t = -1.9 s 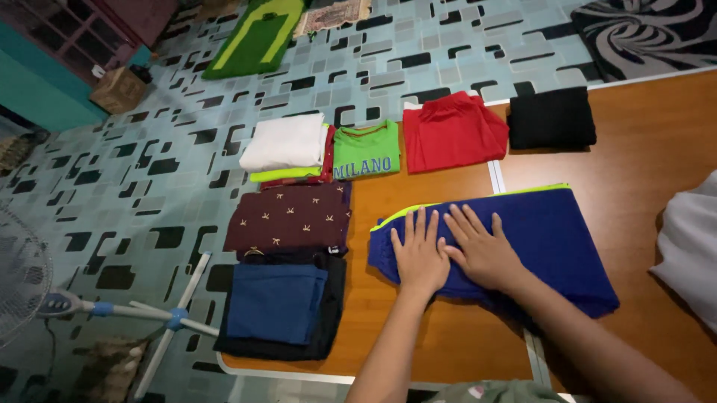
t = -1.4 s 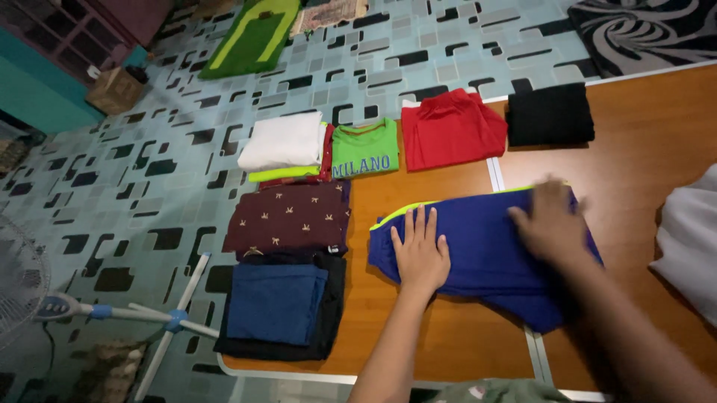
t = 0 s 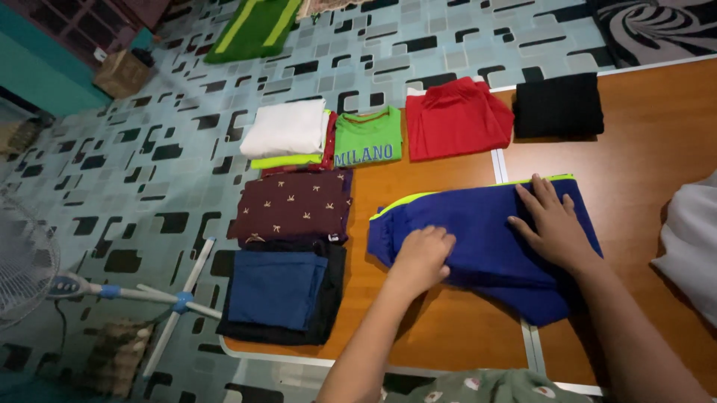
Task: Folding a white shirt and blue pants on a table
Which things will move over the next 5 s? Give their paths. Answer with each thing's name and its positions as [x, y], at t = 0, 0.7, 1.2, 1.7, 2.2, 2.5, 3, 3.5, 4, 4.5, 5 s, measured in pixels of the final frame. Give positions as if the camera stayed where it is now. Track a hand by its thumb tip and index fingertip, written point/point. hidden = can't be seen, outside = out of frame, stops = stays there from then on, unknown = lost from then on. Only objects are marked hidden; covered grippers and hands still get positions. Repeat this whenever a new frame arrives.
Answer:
left hand: [442, 268]/[445, 252] [466, 226]/[464, 206] [450, 229]/[448, 202] [446, 230]/[443, 201] [446, 230]/[444, 201] [447, 230]/[444, 201] [446, 229]/[442, 201] [446, 230]/[442, 202] [447, 230]/[444, 202] [448, 233]/[440, 203] [516, 220]/[509, 189]
right hand: [511, 221]/[518, 186] [468, 232]/[465, 203] [520, 203]/[534, 176] [514, 205]/[531, 178] [471, 225]/[470, 195] [525, 196]/[546, 171] [510, 206]/[520, 178] [459, 232]/[456, 202] [499, 206]/[511, 181] [534, 195]/[547, 169] [535, 196]/[548, 169]

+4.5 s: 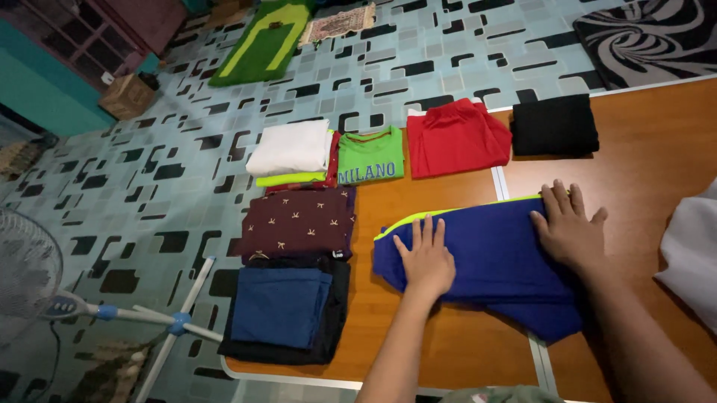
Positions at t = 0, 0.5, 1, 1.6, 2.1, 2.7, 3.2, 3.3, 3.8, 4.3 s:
left hand: [449, 251]/[440, 221] [516, 237]/[507, 207] [448, 237]/[436, 214] stops
right hand: [531, 213]/[543, 188] [533, 214]/[544, 187] [488, 227]/[495, 199] [507, 218]/[524, 193] [519, 216]/[534, 190] [483, 231]/[491, 202] [460, 248]/[454, 225] [462, 252]/[458, 223] [492, 230]/[500, 201] [520, 211]/[538, 186]

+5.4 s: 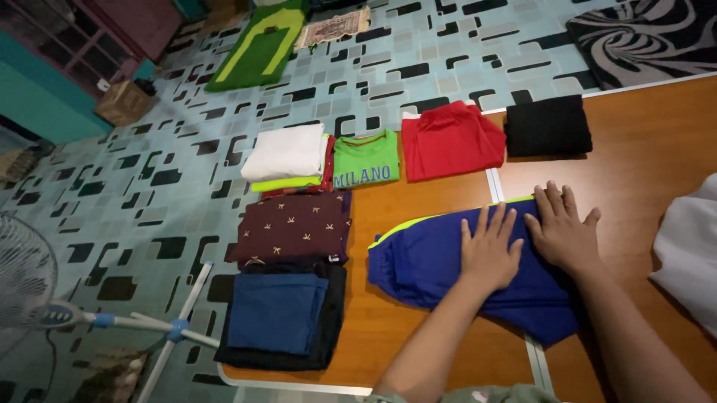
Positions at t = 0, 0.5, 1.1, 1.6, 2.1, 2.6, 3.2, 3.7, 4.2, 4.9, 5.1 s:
left hand: [521, 242]/[512, 210] [427, 238]/[412, 217] [427, 238]/[413, 218] [427, 239]/[413, 219] [428, 238]/[413, 218] [428, 238]/[414, 219] [429, 238]/[414, 219] [428, 238]/[414, 219] [429, 238]/[414, 219] [426, 241]/[413, 217] [471, 234]/[458, 202]
right hand: [527, 215]/[538, 187] [514, 216]/[526, 190] [519, 217]/[535, 188] [468, 244]/[471, 213] [462, 246]/[469, 215] [522, 214]/[543, 187] [497, 228]/[505, 199] [446, 259]/[445, 226] [512, 215]/[532, 189] [525, 213]/[538, 187] [525, 214]/[538, 187]

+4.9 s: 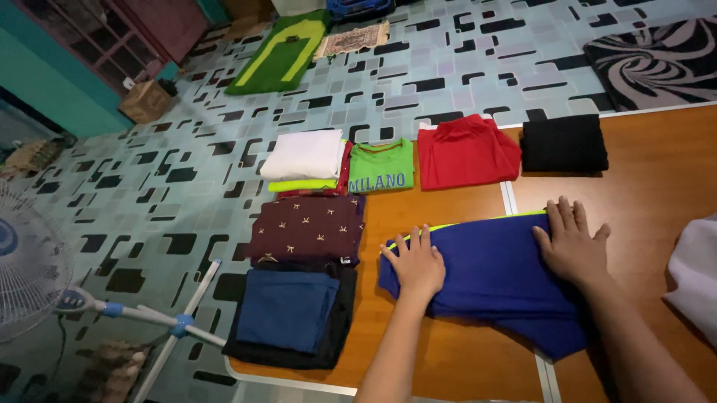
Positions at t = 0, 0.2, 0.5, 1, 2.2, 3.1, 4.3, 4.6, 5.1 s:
blue pants with neon yellow trim: [504, 278] [504, 278] [504, 278] [504, 278] [481, 289] [445, 248] [440, 238] stops
left hand: [436, 249]/[424, 225] [482, 245]/[470, 212] [519, 254]/[507, 223] [455, 248]/[445, 224] [476, 282]/[463, 246] [377, 242]/[416, 250] [398, 252]/[407, 273] [399, 251]/[405, 269] [395, 252]/[394, 258]
right hand: [536, 227]/[550, 202] [536, 227]/[550, 202] [537, 229]/[551, 203] [476, 252]/[479, 223] [532, 254]/[514, 230] [474, 246]/[488, 251] [492, 226]/[503, 232] [469, 223]/[484, 207] [463, 218]/[468, 196]

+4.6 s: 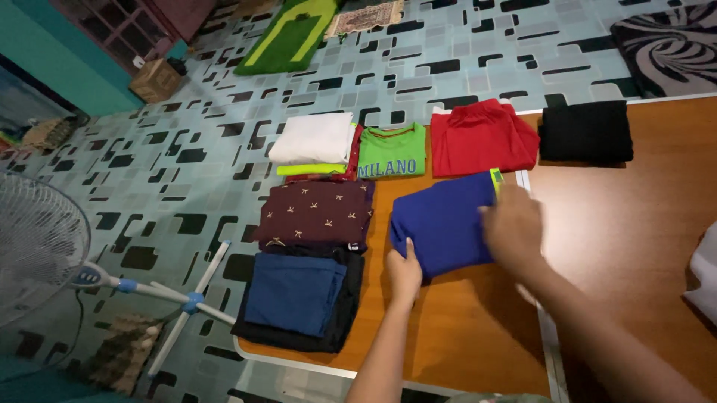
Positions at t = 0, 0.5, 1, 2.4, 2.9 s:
blue pants with neon yellow trim: [448, 226] [449, 229] [460, 225] [466, 222] [468, 222]
left hand: [407, 238]/[413, 256] [404, 239]/[402, 244] [470, 218]/[461, 193] [475, 218]/[462, 190] [477, 218]/[464, 190]
right hand: [480, 212]/[497, 196] [474, 207]/[480, 184] [482, 204]/[483, 182] [531, 257]/[535, 258] [526, 252]/[534, 249]

